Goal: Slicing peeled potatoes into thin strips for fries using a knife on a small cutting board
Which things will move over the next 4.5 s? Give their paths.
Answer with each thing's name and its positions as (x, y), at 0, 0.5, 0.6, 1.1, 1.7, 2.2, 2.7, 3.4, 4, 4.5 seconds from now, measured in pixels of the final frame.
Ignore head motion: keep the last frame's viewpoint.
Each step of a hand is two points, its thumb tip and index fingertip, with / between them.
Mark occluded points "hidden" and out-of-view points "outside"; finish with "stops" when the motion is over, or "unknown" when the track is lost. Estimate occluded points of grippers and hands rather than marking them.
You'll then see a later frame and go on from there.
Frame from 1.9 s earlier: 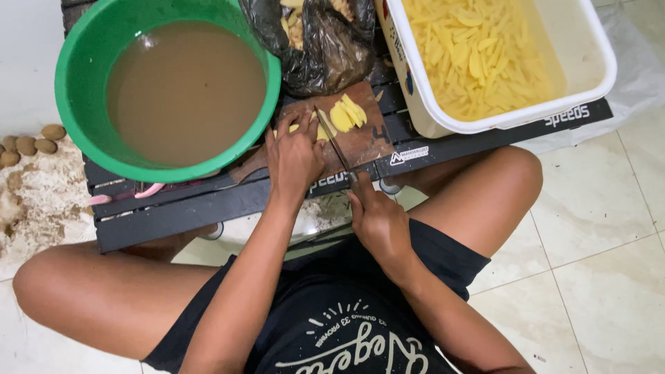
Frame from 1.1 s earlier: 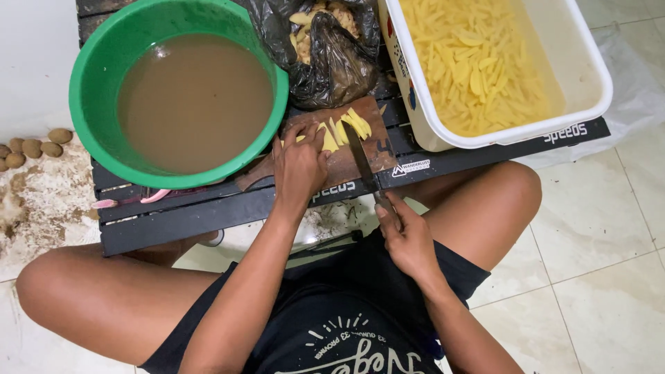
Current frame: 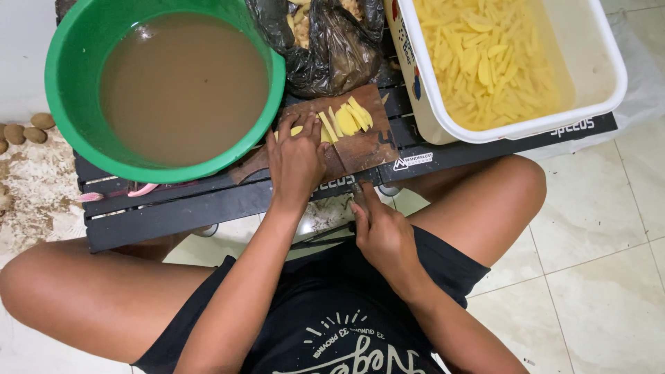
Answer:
kitchen knife: (348, 175) (349, 173) (353, 179) (370, 189) (354, 177) (342, 171) (348, 182) stops
right hand: (352, 206)/(361, 181) (354, 207)/(361, 182) (358, 215)/(365, 193) (381, 231)/(388, 207) (358, 218)/(367, 191) (348, 211)/(356, 185) (357, 220)/(364, 193) (354, 218)/(361, 192) (354, 212)/(363, 190) (353, 224)/(362, 197)

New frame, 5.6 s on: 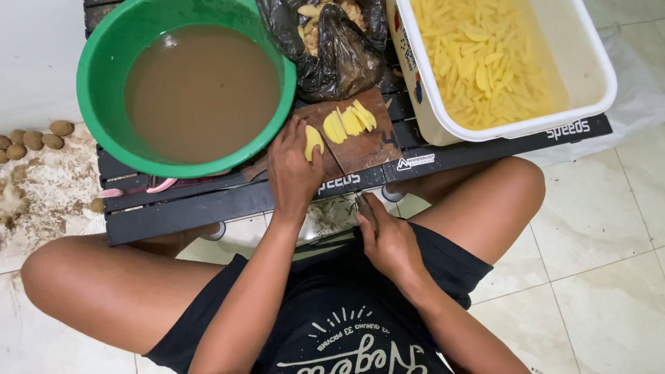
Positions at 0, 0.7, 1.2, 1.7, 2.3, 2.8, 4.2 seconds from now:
kitchen knife: (349, 181) (355, 178) (365, 174) (362, 173) (360, 174) (362, 172) (350, 168)
bunch of cut potato strips: (350, 122) (354, 123) (363, 121) stops
stack of potato slices: (313, 142) (313, 145) (315, 145) (331, 137) (321, 134) (318, 132) (328, 127)
left hand: (318, 151)/(305, 123) (324, 161)/(304, 127) (327, 163)/(307, 129) (343, 158)/(323, 124) (328, 153)/(320, 115) (320, 138)/(318, 120) (333, 145)/(330, 127)
right hand: (359, 219)/(363, 196) (360, 211)/(368, 188) (370, 202)/(376, 181) (366, 204)/(375, 183) (366, 206)/(373, 186) (367, 206)/(376, 186) (356, 203)/(364, 179)

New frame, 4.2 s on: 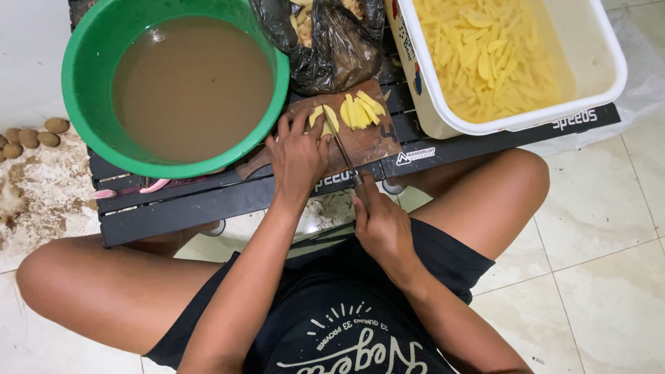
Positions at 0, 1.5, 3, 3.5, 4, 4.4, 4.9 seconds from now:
kitchen knife: (346, 162) (373, 195) (341, 159) (351, 178) (368, 194) (342, 166) (341, 163)
right hand: (353, 199)/(361, 173) (381, 233)/(387, 211) (346, 196)/(357, 173) (356, 218)/(367, 193) (380, 237)/(390, 208) (349, 200)/(358, 179) (348, 201)/(358, 178)

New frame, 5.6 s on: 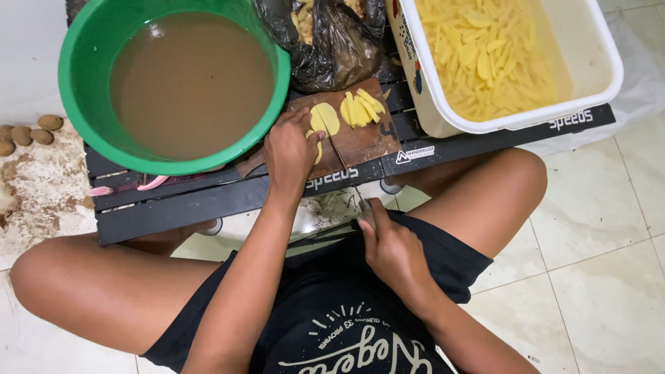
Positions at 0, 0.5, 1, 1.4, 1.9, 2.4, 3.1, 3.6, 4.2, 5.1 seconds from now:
kitchen knife: (350, 179) (354, 170) (340, 162) (338, 163) (337, 160) (359, 191) (336, 168) (333, 166) (335, 165) (346, 180)
left hand: (324, 135)/(313, 114) (318, 129)/(317, 116) (318, 130)/(318, 117) (316, 130)/(316, 117) (316, 128)/(316, 114) (313, 129)/(313, 116) stops
right hand: (359, 225)/(368, 199) (364, 209)/(369, 184) (347, 199)/(354, 178) (347, 201)/(353, 177) (344, 197)/(351, 175) (371, 232)/(378, 207) (343, 207)/(352, 184) (341, 205)/(349, 180) (342, 204)/(351, 178) (356, 224)/(364, 196)

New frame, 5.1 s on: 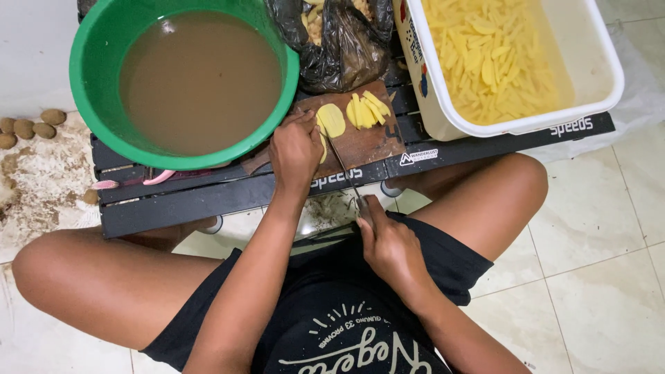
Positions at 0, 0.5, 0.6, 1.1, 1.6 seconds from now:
kitchen knife: (349, 179) (362, 185) (353, 175) (340, 168) (339, 167)
left hand: (315, 131)/(316, 120) (321, 144)/(310, 119) (323, 155)/(305, 124) (324, 167)/(308, 132) (313, 165)/(306, 138)
right hand: (358, 222)/(366, 195) (375, 224)/(377, 199) (365, 216)/(370, 189) (355, 201)/(359, 178) (355, 205)/(361, 178)

